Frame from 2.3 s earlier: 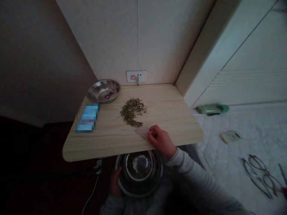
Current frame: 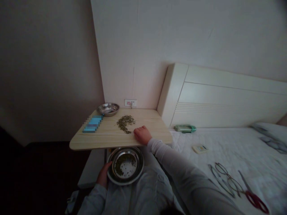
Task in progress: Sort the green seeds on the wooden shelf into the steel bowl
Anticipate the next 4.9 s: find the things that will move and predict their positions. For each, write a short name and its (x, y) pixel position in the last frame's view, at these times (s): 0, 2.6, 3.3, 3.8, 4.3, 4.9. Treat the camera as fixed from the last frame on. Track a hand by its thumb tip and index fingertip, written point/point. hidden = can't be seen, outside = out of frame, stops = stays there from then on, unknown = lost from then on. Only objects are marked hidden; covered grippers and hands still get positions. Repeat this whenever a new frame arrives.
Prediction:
clear plastic scraper: hidden (123, 137) (134, 128) (134, 130) (136, 131) (134, 133)
steel bowl with green seeds: (126, 165) (120, 161) (128, 162) stops
left hand: (114, 163)/(115, 159) (107, 157)/(110, 155) (114, 158)/(117, 157) stops
right hand: (135, 134)/(135, 134) (129, 135)/(128, 135) (138, 127)/(137, 127) (139, 128)/(138, 128) (140, 129)/(138, 129) (138, 130)/(137, 132)

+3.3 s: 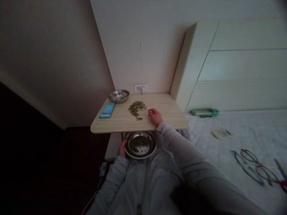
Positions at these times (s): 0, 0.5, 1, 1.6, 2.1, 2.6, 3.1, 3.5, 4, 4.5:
clear plastic scraper: (145, 113) (145, 115) (147, 115) (145, 118) (145, 118) (145, 118) (142, 122) (140, 126) (143, 118) (153, 117)
right hand: (149, 112)/(148, 112) (150, 113)/(149, 113) (151, 114)/(149, 114) (149, 115)/(148, 116) (149, 115)/(148, 116) (149, 115)/(148, 116) (146, 119)/(145, 119) (145, 122)/(144, 123) (148, 116)/(147, 117) (158, 117)/(157, 117)

